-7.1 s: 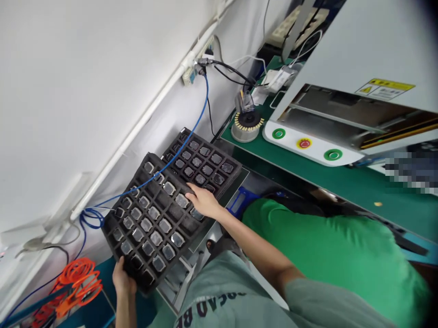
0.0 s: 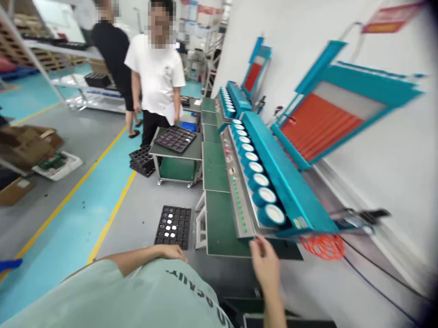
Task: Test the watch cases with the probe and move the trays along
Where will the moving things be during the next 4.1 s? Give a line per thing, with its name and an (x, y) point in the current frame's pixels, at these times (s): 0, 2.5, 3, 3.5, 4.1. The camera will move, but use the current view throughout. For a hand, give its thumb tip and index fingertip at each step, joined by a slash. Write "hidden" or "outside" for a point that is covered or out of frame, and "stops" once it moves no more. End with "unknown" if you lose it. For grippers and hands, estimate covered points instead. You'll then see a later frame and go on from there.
left hand: (191, 260)/(183, 263) (106, 198)/(106, 198) unknown
right hand: (242, 235)/(243, 232) (54, 231)/(60, 230) outside outside outside

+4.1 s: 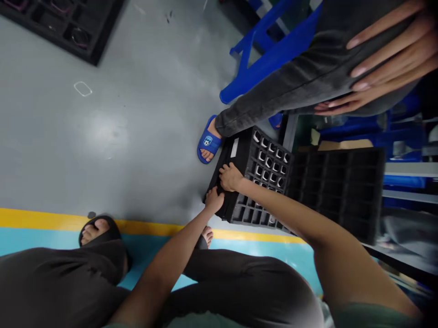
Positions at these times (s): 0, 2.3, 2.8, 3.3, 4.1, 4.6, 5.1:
stack of black trays with white label: (253, 177) (259, 179) (263, 180) (267, 179) (272, 181) stops
left hand: (222, 194)/(218, 187) (242, 187)/(236, 178) (216, 188)/(216, 188) (229, 179)/(233, 179) (232, 191)/(232, 193) (228, 207)/(230, 207) (225, 206)/(230, 207)
right hand: (222, 183)/(221, 181) (233, 177)/(233, 175) (242, 181)/(242, 180) (244, 180)/(244, 179) (246, 182)/(248, 181) stops

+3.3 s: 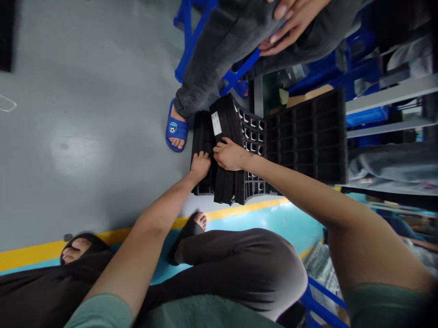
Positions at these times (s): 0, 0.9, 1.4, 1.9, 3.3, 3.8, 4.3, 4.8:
left hand: (207, 163)/(211, 162) (212, 174)/(214, 176) (213, 191)/(215, 190) (209, 191)/(213, 190) unknown

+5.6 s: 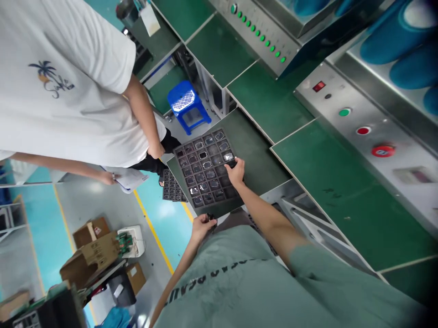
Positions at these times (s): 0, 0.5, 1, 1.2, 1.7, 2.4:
black watch case: (209, 218) (207, 222) (206, 222) (206, 221) (210, 214) (238, 178)
left hand: (219, 221)/(211, 222) (214, 225)/(207, 226) (214, 225)/(208, 226) (215, 224)/(209, 225) (219, 216)/(215, 213) (242, 183)/(239, 175)
right hand: (227, 165)/(234, 159) (224, 166)/(234, 159) (233, 164)/(233, 162) (232, 161)/(234, 162) (234, 164)/(233, 161) (273, 220)/(270, 216)

